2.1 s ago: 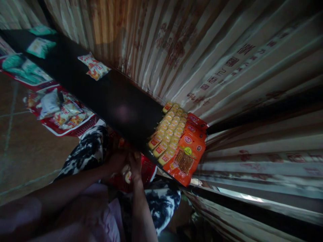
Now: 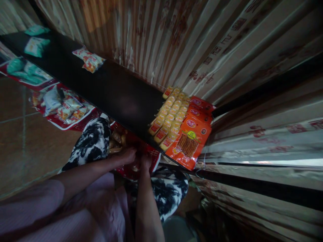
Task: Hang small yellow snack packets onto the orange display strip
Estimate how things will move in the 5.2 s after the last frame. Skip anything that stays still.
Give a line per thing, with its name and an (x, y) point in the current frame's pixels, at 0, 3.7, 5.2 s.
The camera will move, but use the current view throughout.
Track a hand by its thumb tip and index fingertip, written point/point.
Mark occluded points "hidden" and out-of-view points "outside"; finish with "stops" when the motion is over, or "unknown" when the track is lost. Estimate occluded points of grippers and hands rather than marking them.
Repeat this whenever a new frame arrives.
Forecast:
small yellow snack packet: hidden (136, 150) (126, 147)
left hand: (135, 155)/(139, 154) (130, 152)/(135, 143) (123, 151)/(126, 146)

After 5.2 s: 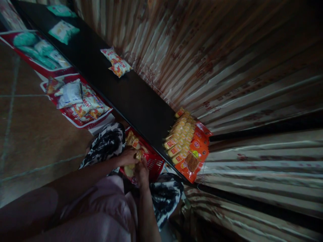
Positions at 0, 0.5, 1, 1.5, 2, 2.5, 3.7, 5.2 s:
small yellow snack packet: (138, 156) (140, 160) (141, 159) (141, 157) (142, 157) (145, 157) (143, 155) (139, 155)
right hand: (140, 161)/(139, 156) (139, 165)/(141, 160) (147, 164)/(147, 160) (141, 165)/(142, 159) (140, 164)/(141, 161) (143, 162)/(145, 159) (144, 166)/(144, 161) (146, 161)/(145, 155)

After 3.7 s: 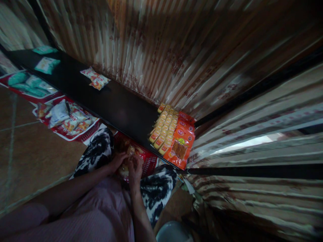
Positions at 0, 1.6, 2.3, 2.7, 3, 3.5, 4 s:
small yellow snack packet: (131, 152) (125, 152) (131, 136) (132, 138) (133, 138) (137, 137) (139, 134)
left hand: (130, 155)/(130, 158) (125, 152)/(130, 151) (131, 140)/(133, 140) (132, 142)/(133, 139) (132, 142)/(133, 139) (133, 139)/(134, 136) (135, 139)/(136, 133)
right hand: (131, 161)/(132, 157) (130, 155)/(129, 150) (133, 147)/(132, 142) (132, 146)/(132, 142) (131, 146)/(133, 141) (139, 145)/(139, 141) (142, 141)/(141, 136)

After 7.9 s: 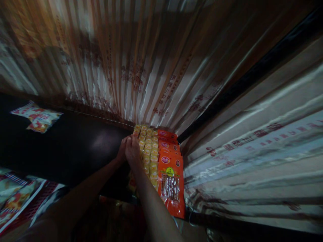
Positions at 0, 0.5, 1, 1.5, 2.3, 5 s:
right hand: (130, 138)/(128, 135) (137, 141)/(133, 136) (164, 163)/(162, 154) (161, 163)/(160, 154) (162, 166)/(163, 158) (111, 227)/(111, 213)

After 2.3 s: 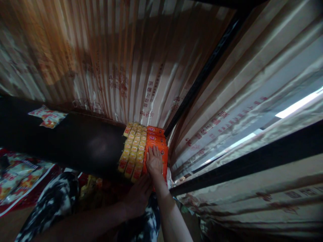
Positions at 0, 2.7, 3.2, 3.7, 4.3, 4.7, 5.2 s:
left hand: (147, 199)/(156, 183) (91, 204)/(97, 195) (97, 204)/(100, 199) (99, 206)/(101, 200) (99, 206)/(101, 199) (96, 204)/(100, 201) (97, 209)/(100, 198)
right hand: (149, 154)/(150, 148) (104, 203)/(106, 194) (105, 202)/(105, 196) (106, 201)/(104, 199) (106, 200)/(105, 197) (104, 202)/(106, 195) (99, 205)/(100, 197)

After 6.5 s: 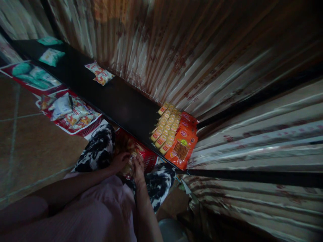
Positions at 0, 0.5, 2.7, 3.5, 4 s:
small yellow snack packet: (132, 159) (131, 153) (129, 152) (129, 152) (134, 143)
left hand: (127, 159)/(130, 155) (129, 157)/(129, 156) (125, 148)/(126, 151) (127, 149)/(127, 149) (129, 143)/(130, 140)

